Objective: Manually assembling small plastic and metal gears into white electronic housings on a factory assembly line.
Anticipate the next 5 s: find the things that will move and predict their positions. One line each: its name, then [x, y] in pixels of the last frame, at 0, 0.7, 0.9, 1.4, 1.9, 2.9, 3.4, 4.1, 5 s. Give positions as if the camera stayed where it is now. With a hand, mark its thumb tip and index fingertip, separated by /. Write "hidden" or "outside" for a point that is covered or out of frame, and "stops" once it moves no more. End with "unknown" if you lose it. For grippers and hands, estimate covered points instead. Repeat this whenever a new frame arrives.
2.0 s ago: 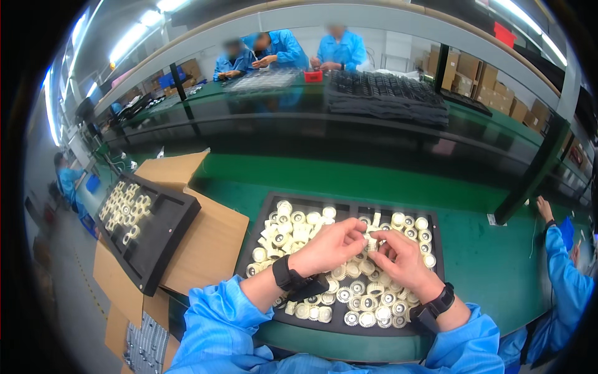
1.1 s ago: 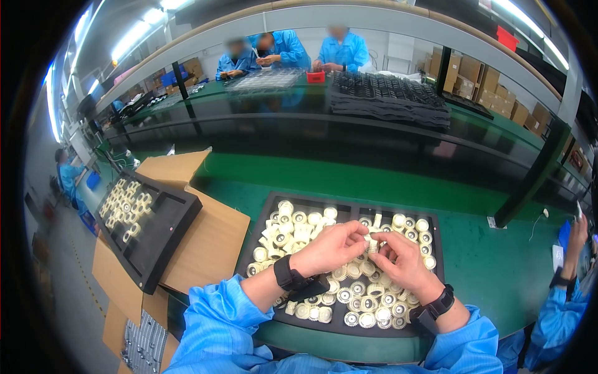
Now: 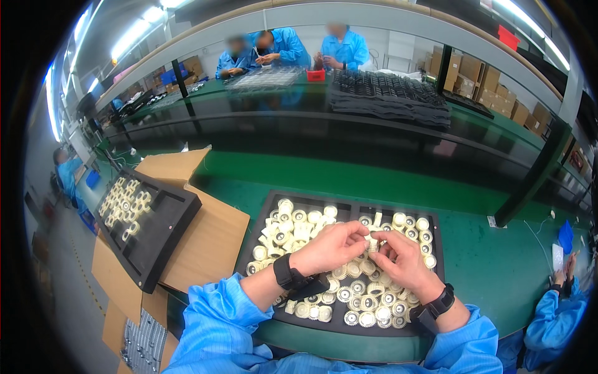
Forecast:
white housing with wire: [185, 149] [185, 149] [185, 149] [185, 149] [185, 149] [185, 149] [235, 141] [263, 137] [364, 233]
left hand: [366, 244]/[368, 235] [365, 243]/[367, 234] [367, 243]/[368, 235] [368, 244]/[369, 235] [368, 244]/[370, 237] [362, 222]/[360, 208] [267, 148]/[253, 148] [275, 145]/[269, 145] [357, 221]/[374, 232]

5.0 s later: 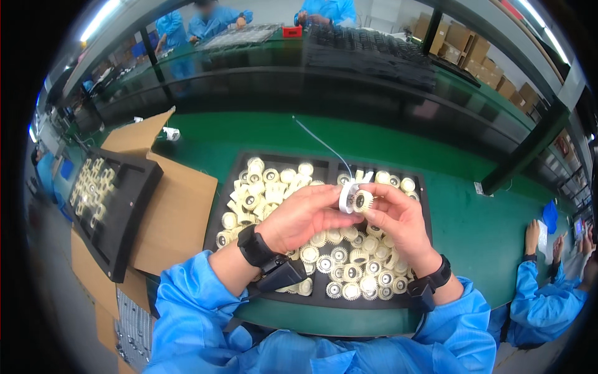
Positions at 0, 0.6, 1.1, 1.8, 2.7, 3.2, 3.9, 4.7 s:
cream plastic gear: [362, 200] [357, 206] [355, 210] [343, 95] [340, 140] stops
white housing with wire: [348, 196] [344, 203] [344, 205] [342, 86] [340, 134] stops
cream plastic gear: hidden hidden hidden [352, 228] [354, 223] [366, 208] [396, 181] [377, 201]
white housing with wire: [172, 134] [172, 134] [172, 134] [172, 134] [227, 129] [250, 143] [345, 200] [351, 202]
left hand: [336, 181]/[356, 193] [343, 190]/[357, 197] [347, 203]/[357, 201] [328, 87]/[339, 89] [263, 125]/[250, 124] [275, 113]/[267, 109] [357, 198]/[366, 197] [354, 190]/[362, 191]
right hand: [368, 212]/[361, 187] [364, 217]/[361, 195] [362, 220]/[360, 201] [355, 240]/[351, 224] [354, 232]/[353, 213] [362, 229]/[359, 212] [383, 206]/[381, 178] [371, 215]/[369, 190]

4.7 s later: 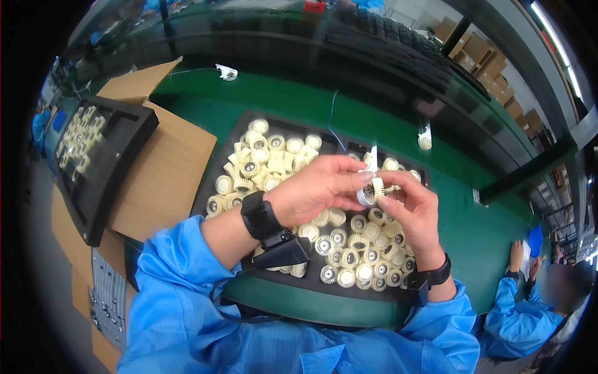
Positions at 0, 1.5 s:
cream plastic gear: [377, 188] [347, 127]
white housing with wire: [367, 184] [348, 121]
left hand: [369, 172]/[374, 175] [347, 108]/[334, 94]
right hand: [380, 201]/[381, 175] [380, 211]/[380, 191]

